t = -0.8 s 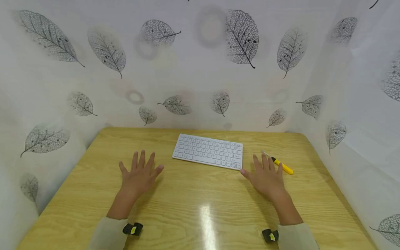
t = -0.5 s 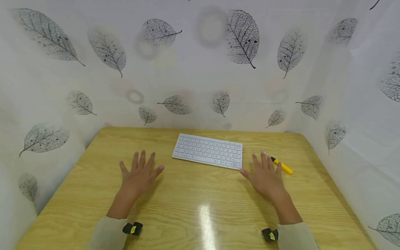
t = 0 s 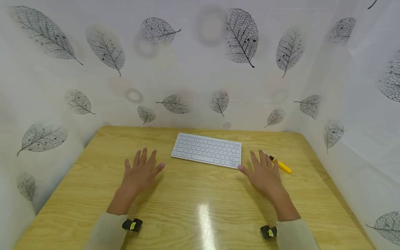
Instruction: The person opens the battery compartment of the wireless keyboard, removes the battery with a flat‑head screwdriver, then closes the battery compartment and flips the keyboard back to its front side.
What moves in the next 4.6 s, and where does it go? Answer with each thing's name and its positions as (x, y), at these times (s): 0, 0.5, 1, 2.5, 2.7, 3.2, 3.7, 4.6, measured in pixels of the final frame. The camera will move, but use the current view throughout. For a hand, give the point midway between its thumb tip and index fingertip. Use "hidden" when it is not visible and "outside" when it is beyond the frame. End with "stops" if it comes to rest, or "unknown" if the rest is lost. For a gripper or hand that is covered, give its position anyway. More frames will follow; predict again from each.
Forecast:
white wireless keyboard: (207, 151) (207, 151) (207, 151) (207, 150) (207, 151) (206, 152) (205, 155) (203, 164)
left hand: (159, 157) (166, 151) (171, 146) (175, 144) (174, 144) (173, 148) (171, 154) (167, 164)
right hand: (246, 159) (244, 154) (243, 152) (240, 153) (240, 153) (240, 153) (239, 154) (238, 161)

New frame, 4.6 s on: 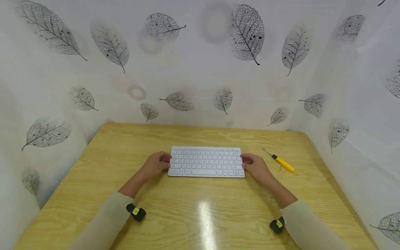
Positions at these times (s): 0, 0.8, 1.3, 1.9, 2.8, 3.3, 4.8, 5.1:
white wireless keyboard: (206, 162) (208, 166) (208, 166) (208, 166) (208, 166) (208, 164) (209, 157) (211, 155)
left hand: (170, 161) (171, 165) (171, 165) (171, 165) (171, 164) (171, 159) (179, 138) (182, 134)

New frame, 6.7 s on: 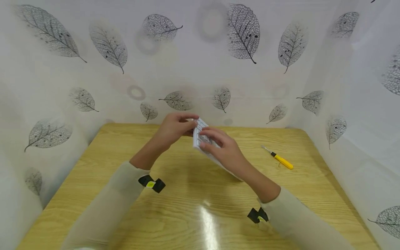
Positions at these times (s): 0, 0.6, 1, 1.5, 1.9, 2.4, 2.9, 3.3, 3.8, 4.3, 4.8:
white wireless keyboard: (211, 149) (214, 149) (213, 149) (216, 147) (220, 146) (229, 143) (236, 142) (244, 143) (248, 144) (240, 147) (226, 154)
small white battery cover: hidden hidden hidden hidden hidden hidden hidden hidden hidden (253, 122) (244, 135)
left hand: (197, 121) (201, 114) (204, 110) (210, 108) (219, 107) (230, 113) (237, 129) (240, 141) (237, 150) (228, 152) (214, 155)
right hand: (199, 139) (197, 135) (199, 130) (207, 127) (219, 126) (237, 124) (251, 123) (265, 125) (275, 129) (272, 136) (261, 150)

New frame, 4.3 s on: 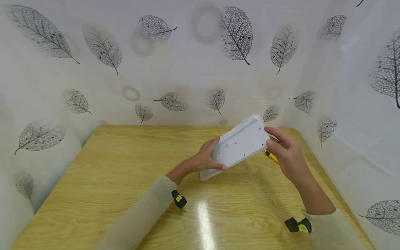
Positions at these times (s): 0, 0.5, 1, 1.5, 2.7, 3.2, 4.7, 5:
white wireless keyboard: (235, 147) (221, 154) (209, 159) (200, 163) (198, 165) stops
small white battery cover: (248, 122) (239, 135) (229, 143) (223, 149) (220, 153) stops
left hand: (223, 151) (210, 155) (200, 158) (193, 161) unknown
right hand: (266, 136) (255, 149) (243, 158) (234, 165) (232, 171) (231, 158) (226, 153) (226, 154)

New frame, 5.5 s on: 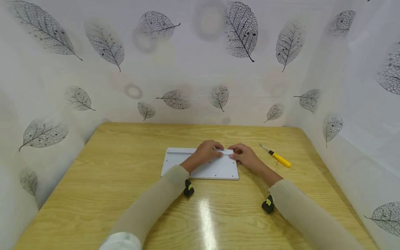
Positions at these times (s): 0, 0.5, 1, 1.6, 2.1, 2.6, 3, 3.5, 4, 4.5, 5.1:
small white battery cover: (224, 151) (224, 151) (224, 151) (225, 151) (225, 151) (224, 148) (209, 139) (194, 135) (190, 134) stops
left hand: (223, 152) (224, 152) (223, 152) (223, 152) (223, 151) (222, 148) (207, 138) (192, 134) stops

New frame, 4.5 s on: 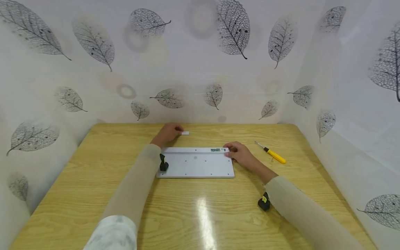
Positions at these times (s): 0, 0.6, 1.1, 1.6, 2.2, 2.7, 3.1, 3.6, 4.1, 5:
left hand: (182, 132) (184, 132) (198, 140) (209, 147) stops
right hand: (224, 150) (224, 151) (224, 151) (224, 150) (224, 150) (230, 148) (246, 145) (267, 148) (276, 155) (278, 157)

